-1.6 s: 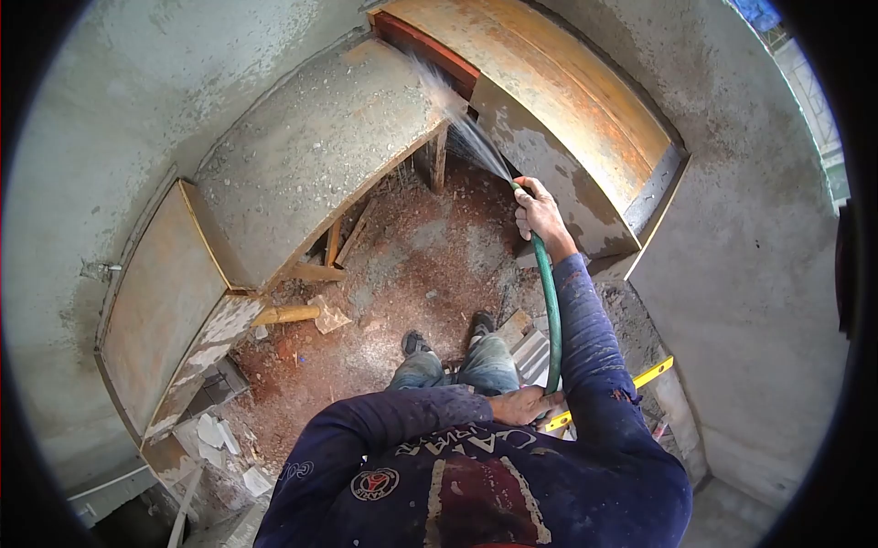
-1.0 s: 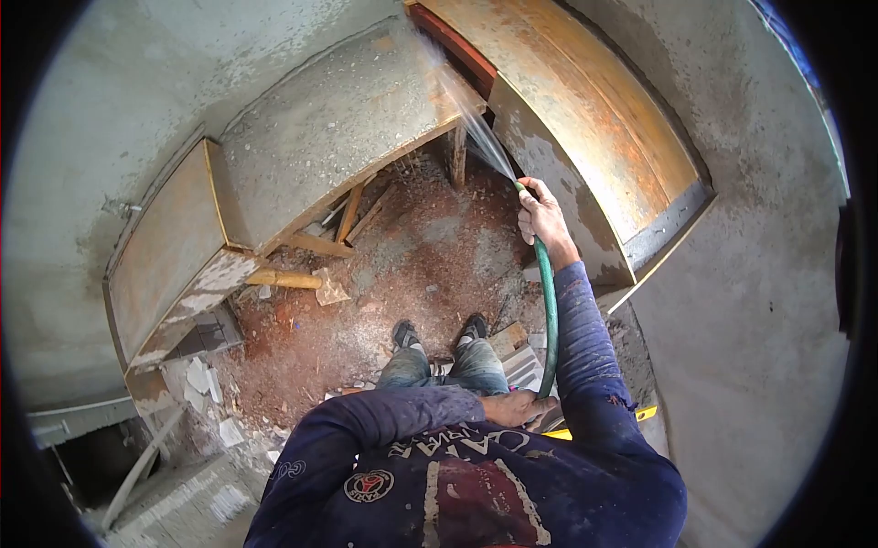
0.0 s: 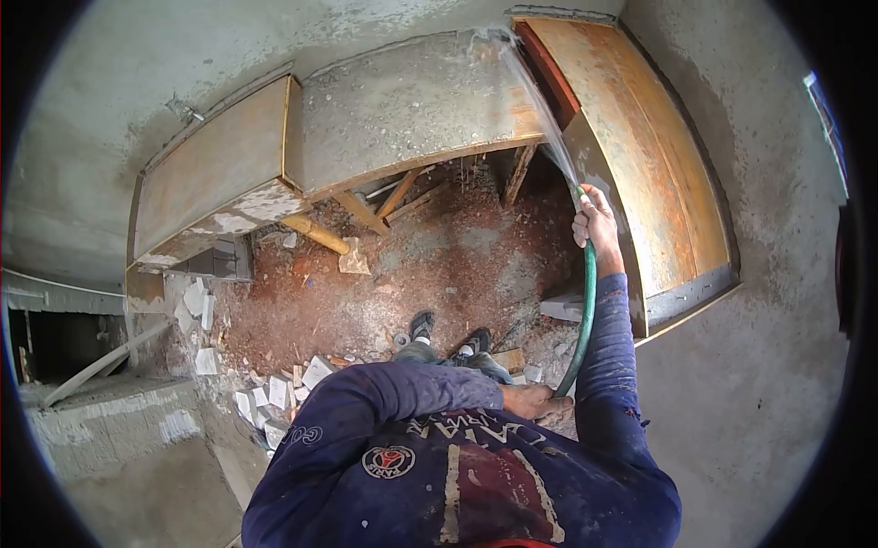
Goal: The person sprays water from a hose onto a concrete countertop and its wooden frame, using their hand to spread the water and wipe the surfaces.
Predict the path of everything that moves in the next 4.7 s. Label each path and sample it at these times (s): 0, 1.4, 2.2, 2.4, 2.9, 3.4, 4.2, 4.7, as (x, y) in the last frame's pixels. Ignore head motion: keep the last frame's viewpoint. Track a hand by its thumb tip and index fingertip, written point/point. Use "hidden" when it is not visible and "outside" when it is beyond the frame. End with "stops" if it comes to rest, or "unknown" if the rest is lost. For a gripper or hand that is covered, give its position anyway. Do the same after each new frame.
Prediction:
green garden hose: (590, 299) (432, 302) (298, 288) (304, 289) (305, 278) (302, 274) (291, 266) (273, 268)
left hand: (572, 398)/(536, 422) (445, 384)/(428, 405) (303, 360)/(292, 366) (306, 360)/(301, 372) (316, 353)/(309, 360) (319, 351)/(308, 353) (312, 355)/(302, 361) (303, 353)/(295, 356)
right hand: (583, 198)/(579, 187) (433, 204)/(434, 198) (310, 209)/(314, 205) (311, 209)/(315, 206) (308, 194)/(314, 190) (304, 191)/(310, 185) (284, 185)/(290, 176) (261, 191)/(269, 181)

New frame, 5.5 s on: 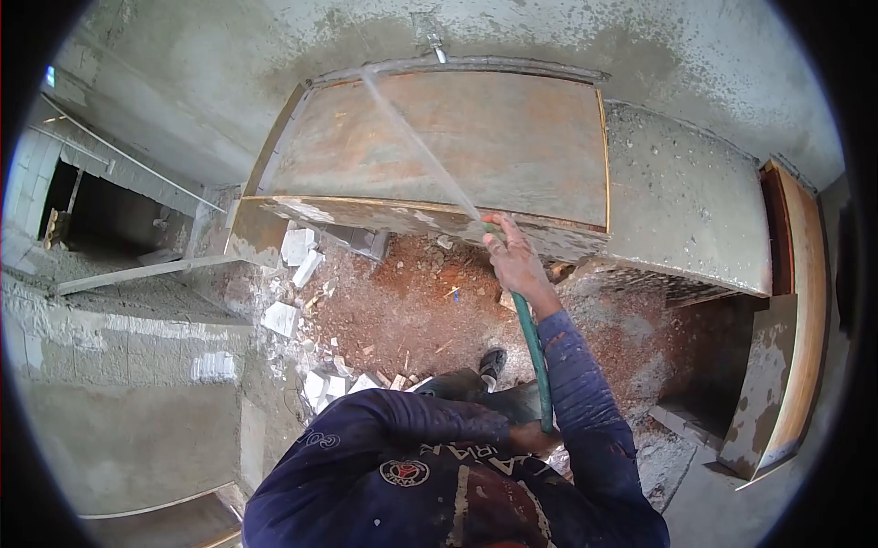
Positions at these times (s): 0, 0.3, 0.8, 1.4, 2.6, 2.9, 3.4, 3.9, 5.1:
green garden hose: (532, 340) (524, 340) (556, 356) (557, 362) (551, 366) (554, 356) (570, 346) (579, 336) (568, 311)
left hand: (560, 443)/(554, 450) (560, 441)/(557, 447) (544, 448)/(533, 456) (531, 441)/(519, 443) (526, 431)/(511, 438) (518, 442)/(510, 437) (516, 433)/(500, 429) (519, 432)/(513, 432) (497, 393)/(502, 402)
right hand: (489, 237)/(489, 223) (472, 240)/(473, 227) (567, 230)/(568, 218) (593, 267)/(596, 259) (608, 281)/(614, 276) (613, 276)/(618, 273) (612, 258)/(611, 253) (612, 247)/(609, 243) (611, 243)/(611, 242)

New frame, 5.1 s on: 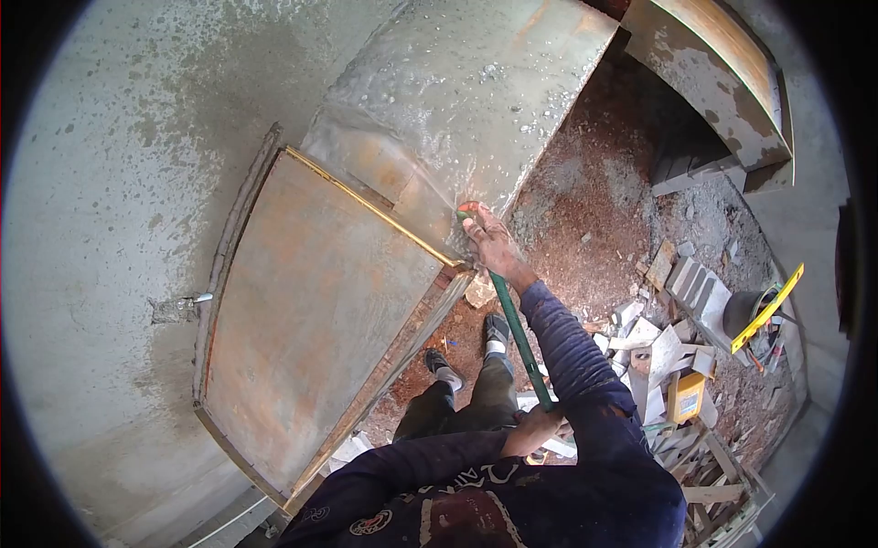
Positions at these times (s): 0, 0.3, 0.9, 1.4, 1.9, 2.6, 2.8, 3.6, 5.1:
green garden hose: (514, 323) (512, 318) (523, 308) (531, 317) (539, 326) (501, 342) (497, 349) (492, 342) (501, 370)
left hand: (550, 431)/(561, 427) (542, 406)/(546, 412) (541, 397)/(542, 401) (553, 402)/(550, 413) (544, 412)/(547, 422) (531, 435)/(530, 428) (527, 442)/(526, 433) (529, 419)/(533, 421) (545, 445)/(529, 451)
right hand: (467, 223)/(466, 214) (477, 214)/(473, 208) (517, 198)/(516, 188) (549, 193)/(553, 180) (568, 205)/(573, 194) (469, 229)/(469, 217) (478, 224)/(479, 209) (500, 211)/(504, 197) (432, 239)/(429, 216)

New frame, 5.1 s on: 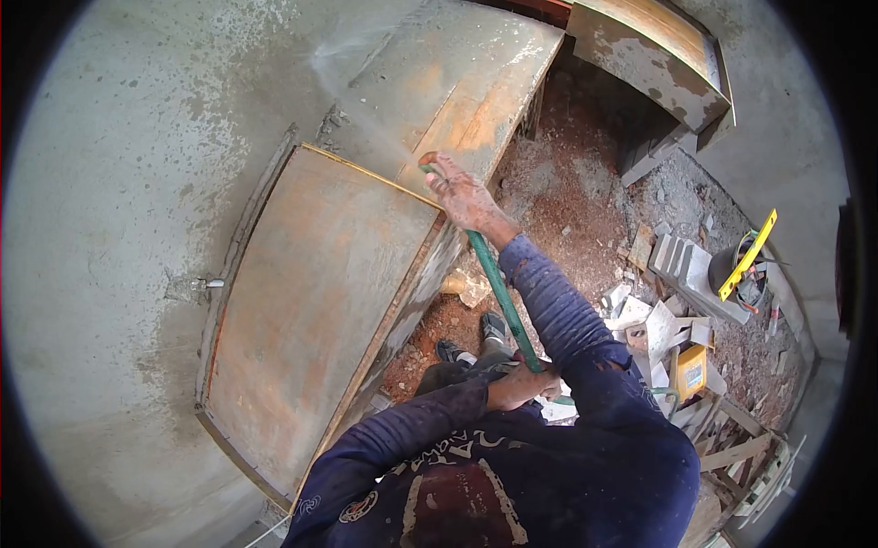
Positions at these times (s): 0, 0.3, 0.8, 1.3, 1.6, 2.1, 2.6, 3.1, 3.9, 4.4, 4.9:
green garden hose: (498, 285) (494, 288) (512, 286) (535, 276) (516, 272) (503, 264) (508, 228) (530, 185) (541, 194) (564, 174) (543, 227)
left hand: (555, 371)/(541, 383) (548, 379)/(535, 383) (575, 377)/(557, 390) (584, 363)/(572, 372) (554, 354)/(554, 367) (555, 340)/(558, 345) (367, 141)/(344, 143) (331, 112)/(314, 128) (360, 112)/(340, 132) (482, 39)/(473, 38) (492, 95)/(480, 81)
right hand: (429, 177)/(426, 166) (421, 188)/(418, 180) (430, 191)/(430, 183) (452, 201)/(452, 196) (448, 192)/(445, 188) (448, 182)/(448, 176) (464, 180)/(465, 173) (485, 149)/(481, 147) (494, 151)/(490, 144) (530, 118)/(529, 110) (508, 162)/(507, 153)

